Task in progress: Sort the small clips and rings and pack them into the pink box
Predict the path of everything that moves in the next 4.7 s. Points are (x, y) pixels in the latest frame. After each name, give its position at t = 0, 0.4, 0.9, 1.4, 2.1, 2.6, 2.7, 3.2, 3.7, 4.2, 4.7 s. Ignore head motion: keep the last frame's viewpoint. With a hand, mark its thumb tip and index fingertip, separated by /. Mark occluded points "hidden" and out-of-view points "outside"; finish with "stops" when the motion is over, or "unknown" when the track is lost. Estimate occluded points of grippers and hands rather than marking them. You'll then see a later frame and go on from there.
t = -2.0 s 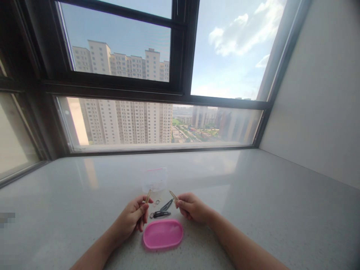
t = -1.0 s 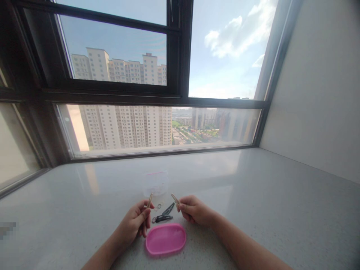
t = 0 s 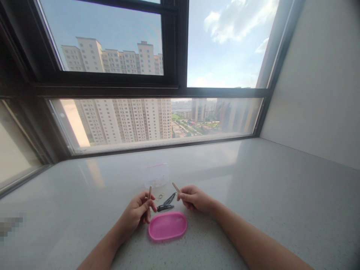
gold hair clip: (176, 188) (179, 193) (177, 190) (177, 190) (180, 193) stops
right hand: (179, 195)/(179, 202) (181, 201)/(176, 200) (181, 198)/(176, 201) (181, 197)/(177, 202) (182, 203)/(180, 199) (181, 194)/(180, 200) (181, 194)/(180, 199) (181, 197)/(180, 198) stops

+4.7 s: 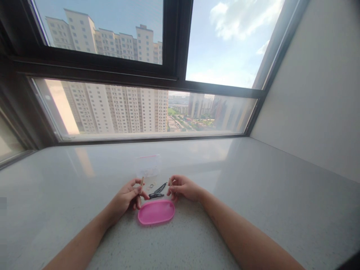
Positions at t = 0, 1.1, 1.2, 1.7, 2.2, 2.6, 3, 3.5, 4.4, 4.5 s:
left hand: (144, 186)/(144, 185) (145, 187)/(143, 188) (145, 187)/(143, 188) (144, 188)/(141, 189) (144, 190)/(140, 192) (144, 189)/(141, 192) (144, 189)/(141, 189) (144, 188)/(142, 184) (144, 186)/(143, 174) (144, 186)/(144, 175)
right hand: (171, 189)/(170, 186) (170, 192)/(172, 189) (170, 192)/(172, 189) (170, 192)/(172, 189) (170, 191)/(172, 189) (170, 190)/(172, 190) (170, 190)/(170, 188) (171, 193)/(166, 180) (171, 194)/(165, 177) unknown

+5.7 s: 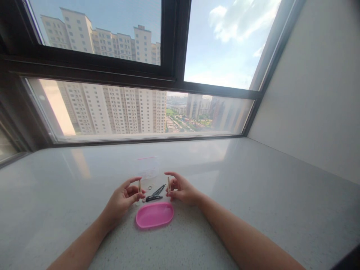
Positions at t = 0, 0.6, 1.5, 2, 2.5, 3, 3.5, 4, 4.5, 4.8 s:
left hand: (144, 192)/(142, 179) (143, 194)/(144, 179) (144, 195)/(146, 177) (143, 193)/(143, 176) (143, 194)/(144, 176) (143, 193)/(142, 177) (144, 193)/(144, 177) (143, 190)/(143, 177) (142, 188)/(139, 172) (143, 188)/(139, 171)

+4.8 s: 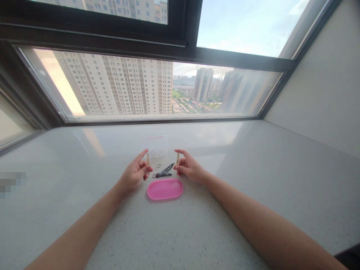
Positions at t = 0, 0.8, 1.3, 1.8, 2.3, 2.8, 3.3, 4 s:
gold hair clip: (148, 160) (149, 162) (149, 162) (149, 163) stops
left hand: (153, 165)/(148, 149) (154, 167)/(151, 152) (154, 167)/(153, 154) (154, 168)/(154, 155) (156, 171)/(156, 158) (157, 172)/(157, 159) (158, 174)/(157, 159) (155, 172)/(155, 159)
right hand: (175, 168)/(175, 152) (176, 173)/(174, 154) (175, 174)/(170, 156) (177, 175)/(171, 160) (177, 177)/(171, 161) (177, 179)/(171, 161) (176, 179)/(171, 160) (177, 177)/(173, 157)

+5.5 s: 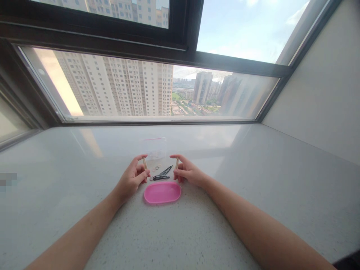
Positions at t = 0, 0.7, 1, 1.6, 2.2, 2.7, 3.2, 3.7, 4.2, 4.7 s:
left hand: (150, 170)/(148, 157) (150, 169)/(147, 153) (153, 172)/(153, 170) (152, 170)/(153, 171) (150, 167)/(152, 172) (151, 169)/(152, 172) (147, 170)/(149, 173) (143, 169)/(145, 173) (146, 171)/(147, 174) (148, 171)/(149, 175)
right hand: (174, 172)/(171, 158) (173, 172)/(171, 156) (173, 171)/(171, 171) (174, 163)/(175, 170) (174, 163)/(176, 171) (175, 163)/(177, 172) stops

